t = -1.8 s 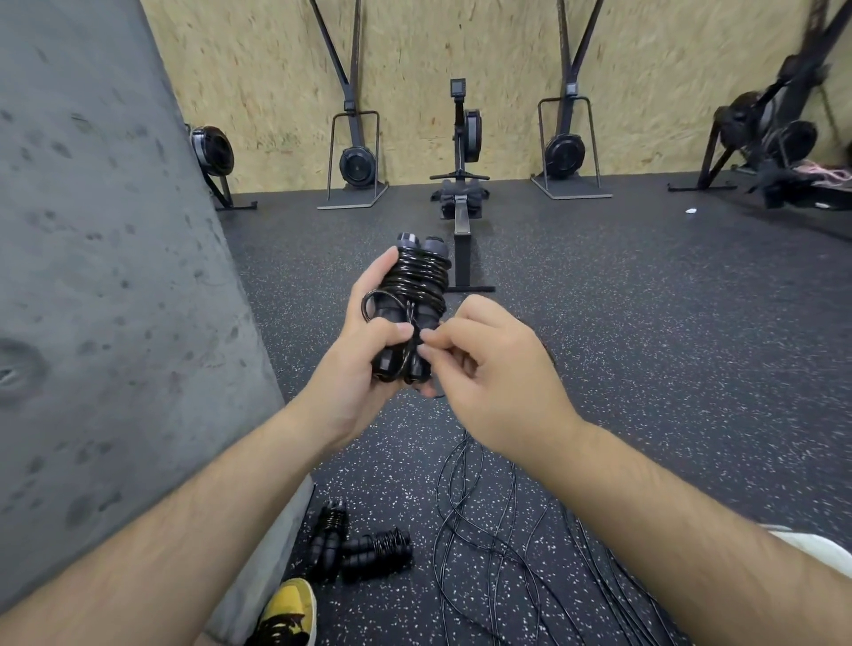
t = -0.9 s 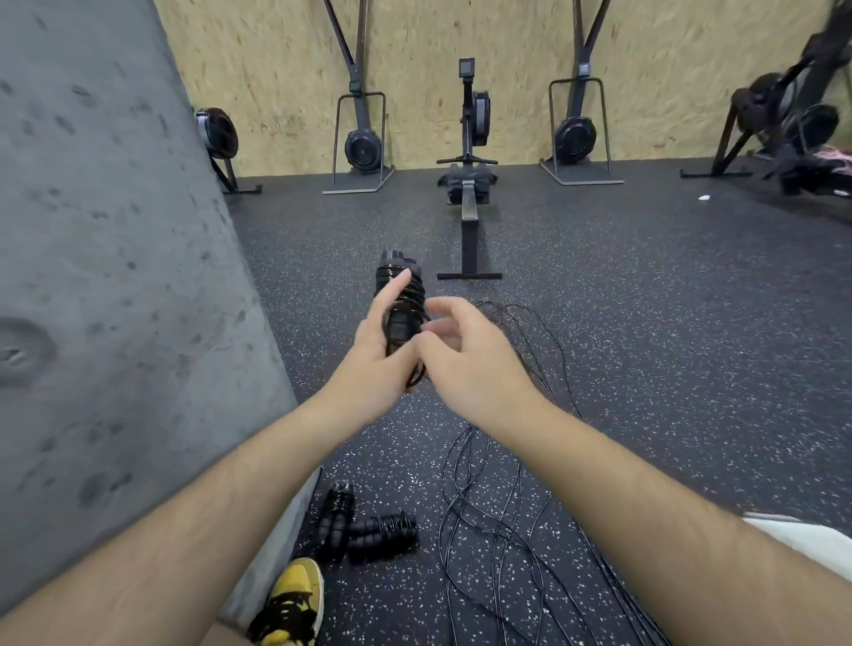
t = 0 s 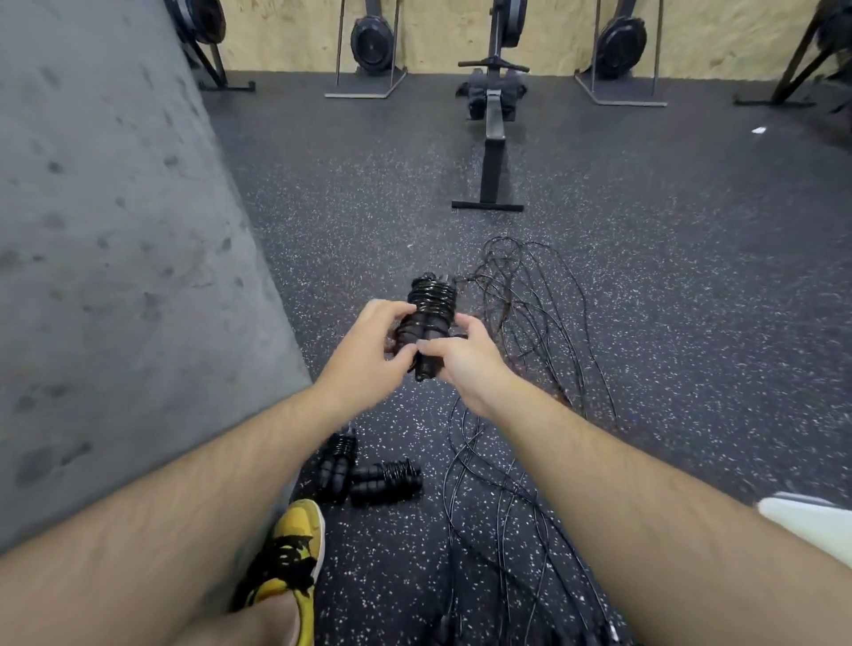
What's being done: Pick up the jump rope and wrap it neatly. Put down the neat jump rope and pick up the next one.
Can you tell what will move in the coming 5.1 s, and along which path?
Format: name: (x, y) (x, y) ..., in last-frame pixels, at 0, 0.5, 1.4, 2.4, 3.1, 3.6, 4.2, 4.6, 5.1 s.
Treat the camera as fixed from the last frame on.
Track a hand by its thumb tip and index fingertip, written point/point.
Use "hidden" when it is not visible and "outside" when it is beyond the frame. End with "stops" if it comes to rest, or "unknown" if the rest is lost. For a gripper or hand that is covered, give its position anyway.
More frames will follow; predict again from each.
black jump rope with foam handles: (427, 324) (430, 469) (400, 477) stops
coiled black jump rope: (386, 482) (394, 477) (372, 455) (372, 480) stops
black jump rope with foam handles: hidden (430, 637) (430, 637) (443, 640) (462, 630) (497, 630) outside outside outside
left hand: (412, 344)/(415, 308) (379, 508)/(397, 477) (395, 478)/(389, 458) (447, 546)/(450, 561) (464, 512)/(476, 535) (452, 474)/(473, 494) (486, 484)/(503, 491) (510, 360)/(530, 382) (499, 313)/(530, 339)
right hand: (416, 353)/(444, 321) (427, 493)/(444, 474) (408, 489)/(419, 469) (465, 558)/(456, 564) (469, 502)/(460, 514) (479, 512)/(469, 517) (500, 440)/(490, 442) (549, 417)/(533, 435) (552, 283)/(536, 300)

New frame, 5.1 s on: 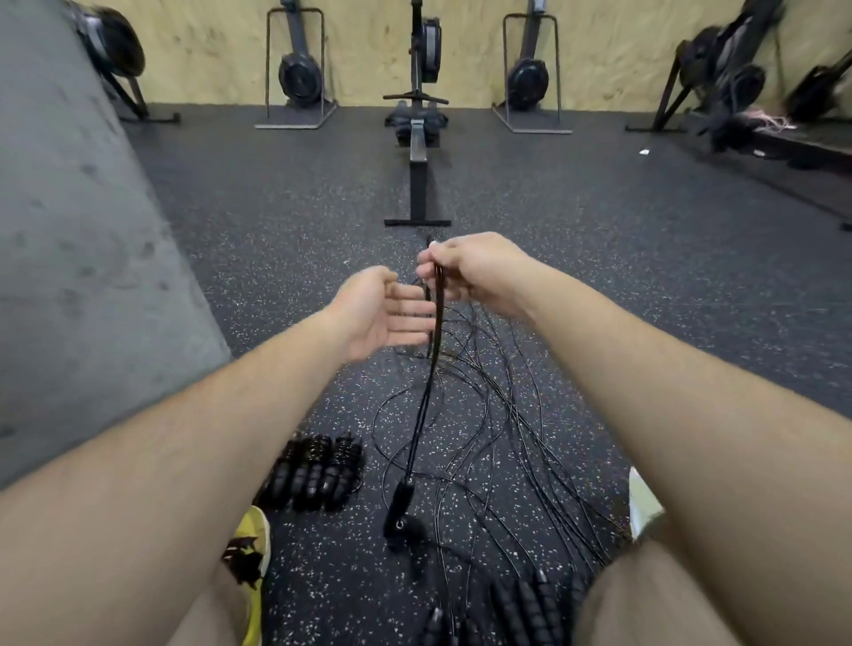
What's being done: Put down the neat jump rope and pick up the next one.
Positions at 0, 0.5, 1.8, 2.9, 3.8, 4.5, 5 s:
black jump rope with foam handles: (403, 517) (433, 503) (410, 496) (411, 455) (408, 423) (410, 371) (390, 344)
left hand: (397, 280)/(426, 301) (434, 266)/(442, 271) (407, 266)/(416, 271) (408, 245)/(417, 254) (416, 319)/(412, 325) (410, 276)/(416, 279) (402, 251)/(397, 270)
right hand: (433, 249)/(421, 264) (444, 278)/(431, 272) (419, 227)/(407, 236) (413, 269)/(425, 289) (407, 229)/(403, 251) (405, 250)/(417, 267) (405, 321)/(402, 296)

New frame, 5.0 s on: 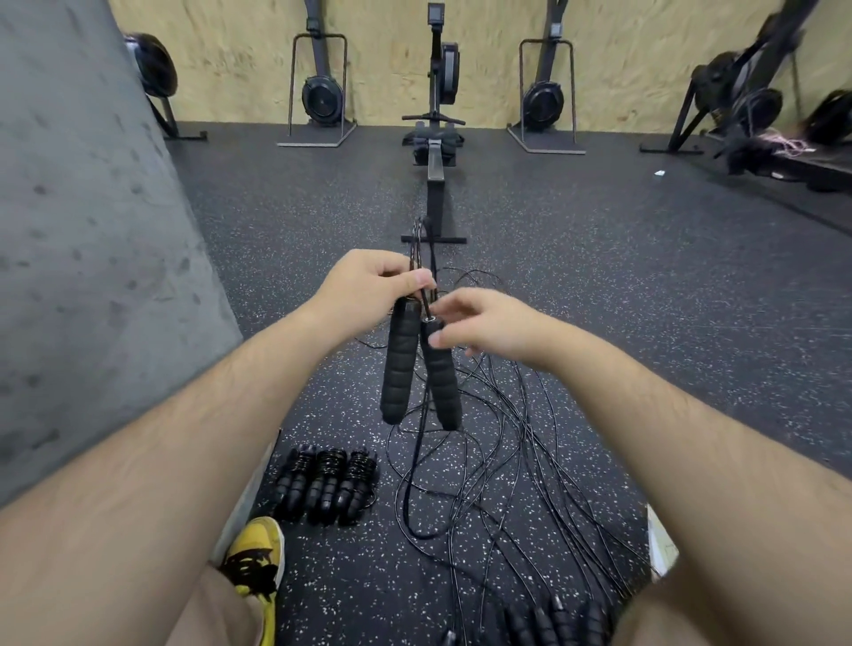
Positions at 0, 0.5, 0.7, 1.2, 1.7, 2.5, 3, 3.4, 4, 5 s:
black jump rope with foam handles: (421, 364) (422, 347) (418, 350) (439, 353) (465, 353) (424, 299) (428, 298) (434, 277) (399, 274) (424, 294)
left hand: (429, 273)/(423, 291) (438, 269)/(428, 288) (432, 272)/(425, 285) (429, 261)/(430, 285) (417, 348)/(445, 292) (407, 330)/(397, 278) (414, 324)/(408, 281) (413, 306)/(404, 265) (403, 306)/(377, 266) (429, 333)/(404, 277)
right hand: (431, 341)/(427, 316) (423, 319)/(433, 316) (413, 322)/(424, 313) (410, 331)/(416, 324) (412, 338)/(427, 327) (450, 331)/(446, 284) (448, 315)/(444, 279) (364, 380)/(376, 330) (392, 327)/(395, 351) (440, 293)/(462, 294)

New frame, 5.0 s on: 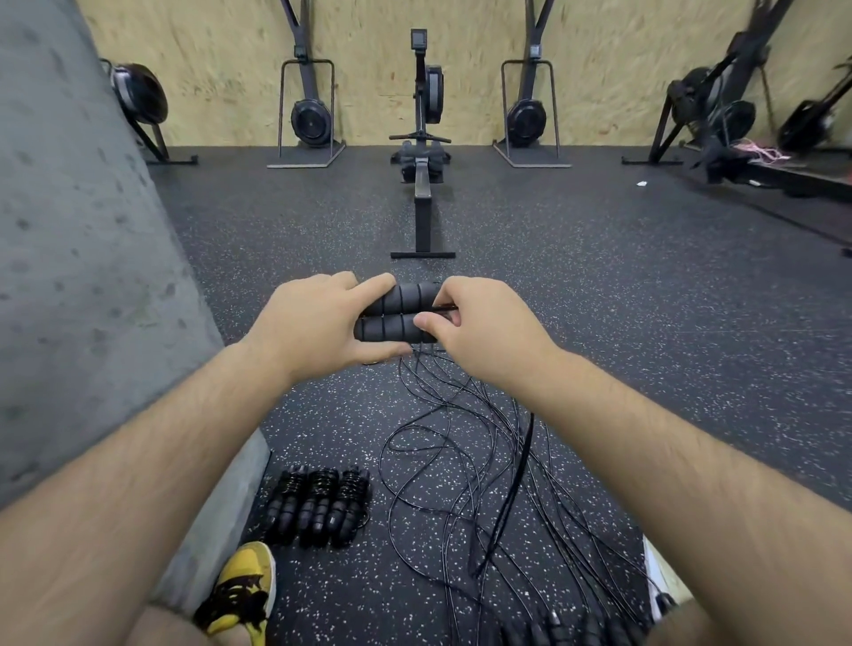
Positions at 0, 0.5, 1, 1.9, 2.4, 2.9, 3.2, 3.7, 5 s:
black jump rope with foam handles: (402, 313) (382, 329) (403, 309) (379, 346) (415, 323) (372, 302) (382, 313) (414, 343) (379, 291)
left hand: (408, 350)/(383, 296) (391, 358)/(378, 311) (418, 343)/(399, 296) (388, 377)/(373, 336) (429, 361)/(412, 307) (383, 329)/(361, 295) (391, 341)/(366, 309) (420, 376)/(412, 322) (384, 323)/(374, 268)
right hand: (417, 311)/(439, 311) (455, 291)/(444, 297) (438, 325)/(419, 329) (417, 292)/(424, 299) (454, 333)/(441, 338) (393, 350)/(395, 377) (408, 322)/(431, 340) (427, 285)/(434, 296) (422, 327)/(437, 359)

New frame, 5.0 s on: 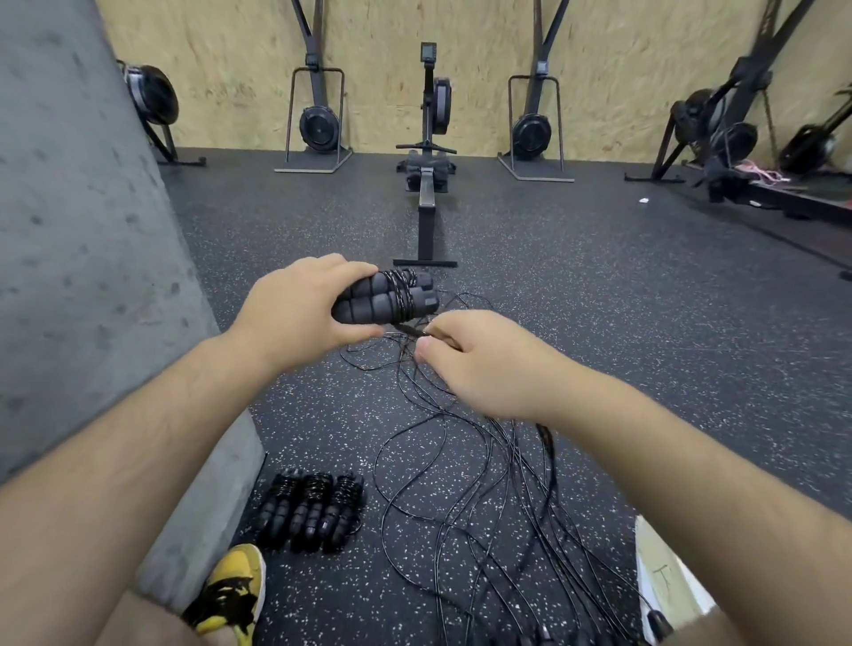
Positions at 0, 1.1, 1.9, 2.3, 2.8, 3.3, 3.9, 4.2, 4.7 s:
black jump rope with foam handles: (381, 298) (437, 317) (388, 331) (420, 370) (436, 329) (399, 297) (401, 341) (421, 371) (446, 327)
left hand: (385, 330)/(377, 276) (434, 371)/(428, 289) (369, 369)/(376, 305) (393, 403)/(418, 338) (420, 380)/(417, 297) (395, 347)/(379, 276) (375, 373)/(387, 314) (395, 399)/(417, 341) (424, 381)/(417, 313)
right hand: (422, 335)/(436, 367) (456, 339)/(440, 352) (405, 339)/(421, 355) (432, 314)/(438, 326) (449, 356)/(434, 365) (404, 338)/(390, 368) (420, 330)/(432, 342) (435, 314)/(437, 319) (453, 356)/(457, 367)

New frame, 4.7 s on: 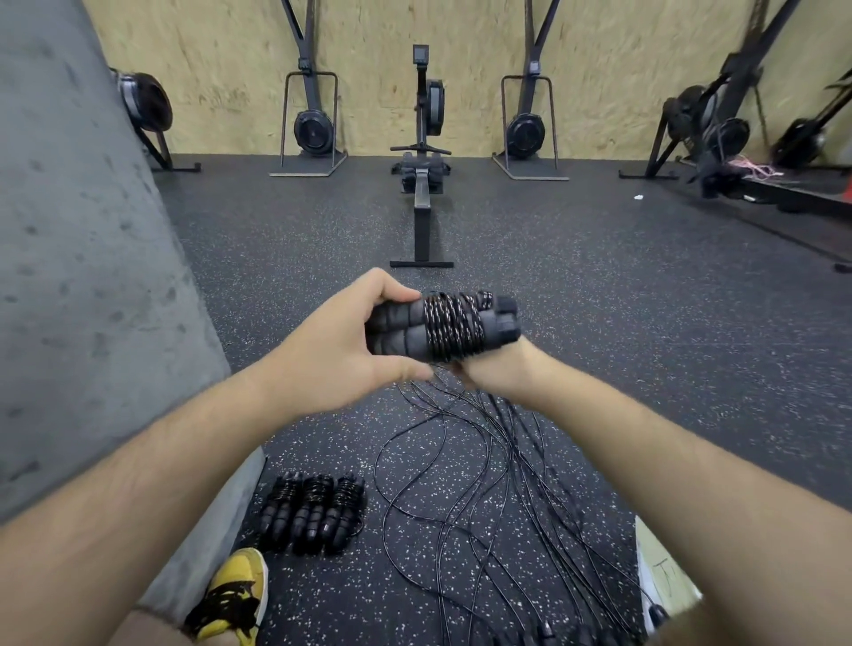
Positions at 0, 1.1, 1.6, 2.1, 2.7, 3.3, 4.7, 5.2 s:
black jump rope with foam handles: (439, 326) (426, 373) (468, 340) (393, 262) (372, 271) (374, 273) (363, 266) (379, 269)
left hand: (419, 379)/(410, 313) (411, 409)/(416, 345) (464, 386)/(444, 302) (395, 284)/(369, 219) (367, 263)/(398, 240) (357, 254)/(389, 230) (355, 275)/(376, 219) (372, 280)/(397, 227)
right hand: (448, 355)/(452, 365) (434, 321)/(429, 331) (464, 351)/(459, 356) (397, 325)/(396, 312) (381, 336)/(364, 267) (408, 299)/(398, 235) (384, 321)/(394, 286) (407, 301)/(404, 263)

